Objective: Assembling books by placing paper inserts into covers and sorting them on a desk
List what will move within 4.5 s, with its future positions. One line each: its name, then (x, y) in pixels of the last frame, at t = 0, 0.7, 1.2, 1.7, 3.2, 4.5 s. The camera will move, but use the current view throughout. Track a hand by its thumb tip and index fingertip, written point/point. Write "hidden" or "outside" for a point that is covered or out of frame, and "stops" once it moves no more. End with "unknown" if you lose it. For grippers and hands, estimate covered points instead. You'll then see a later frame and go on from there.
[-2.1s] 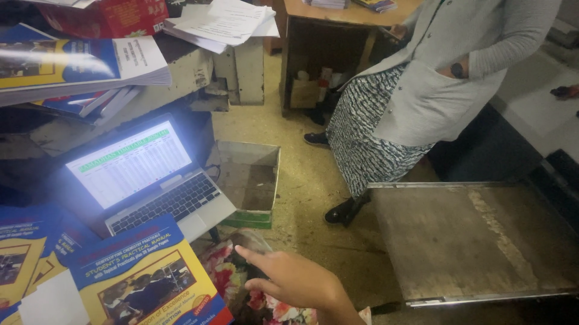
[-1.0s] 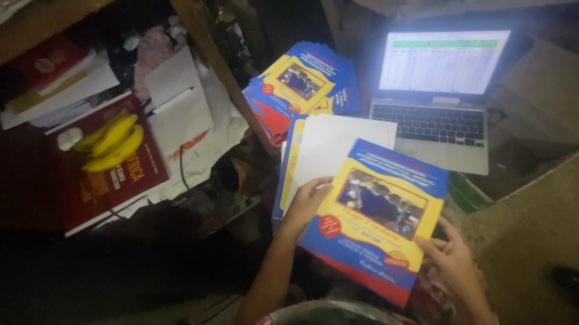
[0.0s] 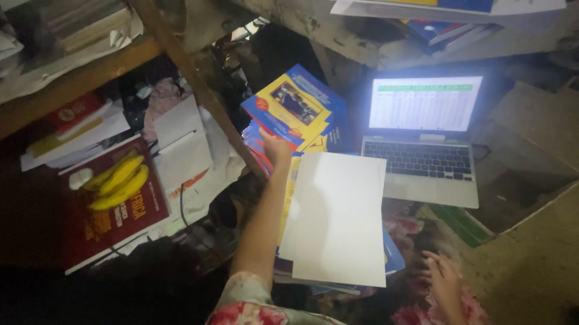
blue and yellow book cover with white back: (339, 218) (344, 212) (350, 229) (402, 231) (385, 247) (420, 220)
left hand: (274, 143)/(261, 128) (294, 196)/(301, 185) (289, 222)/(294, 223) (344, 236)/(341, 225) (330, 260)/(349, 229) (396, 277)/(362, 231)
right hand: (429, 258)/(424, 251) (428, 259)/(421, 260) (402, 269)/(407, 260) (442, 285)/(451, 269) (425, 294)/(425, 269) (422, 284)/(424, 280)

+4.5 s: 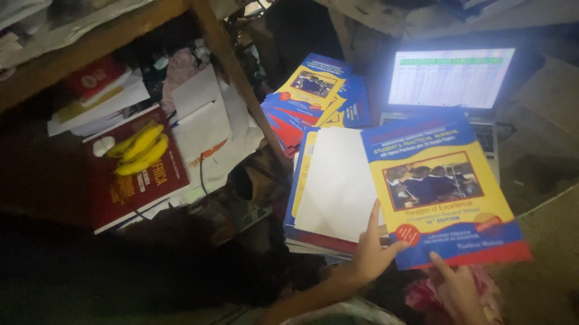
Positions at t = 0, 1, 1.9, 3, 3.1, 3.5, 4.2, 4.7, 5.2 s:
blue and yellow book cover with white back: (436, 190) (412, 155) (307, 105) stops
white paper sheet: (337, 183) (337, 183) (337, 183) (388, 196) (387, 196) (432, 216) (482, 218) (467, 197) (418, 209)
left hand: (408, 244)/(376, 201) (340, 178)/(343, 181) (307, 170)/(314, 160) (331, 206)/(326, 206) (329, 205)/(325, 200) (353, 218)/(356, 208) (361, 227)/(368, 213) (353, 207)/(353, 201) (331, 212)/(330, 211)
right hand: (432, 255)/(434, 252) (429, 249)/(423, 237) (439, 243)/(434, 238) (411, 236)/(414, 227) (410, 236)/(414, 226) (442, 243)/(456, 231) (458, 250)/(475, 232) (439, 240)/(463, 230) (398, 249)/(402, 241)

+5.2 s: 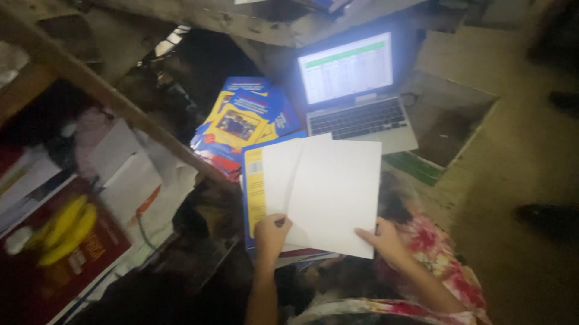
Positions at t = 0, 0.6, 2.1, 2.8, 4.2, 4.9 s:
left hand: (288, 220)/(287, 219) (285, 216)/(283, 217) (279, 203)/(281, 205) (279, 202)/(280, 202) (274, 204)/(279, 207) (282, 211)/(278, 211)
right hand: (357, 231)/(358, 223) (345, 245)/(348, 237) (341, 247)/(345, 245) (340, 247)/(344, 246) (339, 249)/(342, 246) (342, 249)/(344, 241)

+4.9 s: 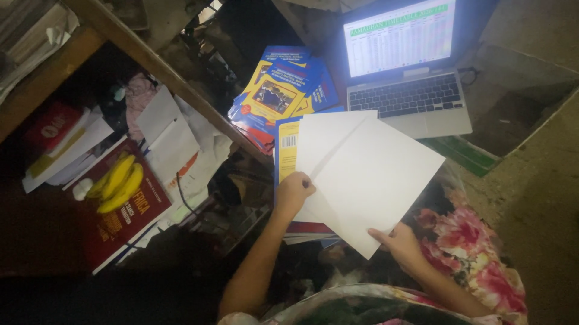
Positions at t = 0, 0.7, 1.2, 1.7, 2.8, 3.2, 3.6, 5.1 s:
left hand: (312, 187)/(308, 187) (307, 183)/(308, 184) (311, 185)/(309, 188) (309, 175)/(306, 178) (305, 169)/(304, 172) (284, 177)/(282, 179) (279, 233)/(276, 222) (294, 188)/(296, 187)
right hand: (371, 231)/(373, 224) (372, 230)/(373, 224) (370, 229)/(372, 223) (397, 203)/(390, 218) (375, 214)/(380, 232) (387, 212)/(383, 229) (388, 213)/(386, 231) (396, 213)/(395, 230)

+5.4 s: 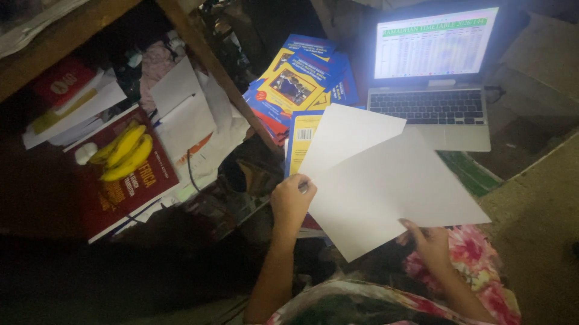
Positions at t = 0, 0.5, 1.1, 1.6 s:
white paper sheet: (394, 191) (352, 213) (362, 205) (370, 198)
left hand: (309, 185)/(310, 184) (305, 188)/(302, 188) (309, 179)/(306, 179) (313, 174)/(311, 175)
right hand: (404, 222)/(398, 230) (398, 245)/(387, 231) (388, 235)/(391, 227) (406, 246)/(394, 225)

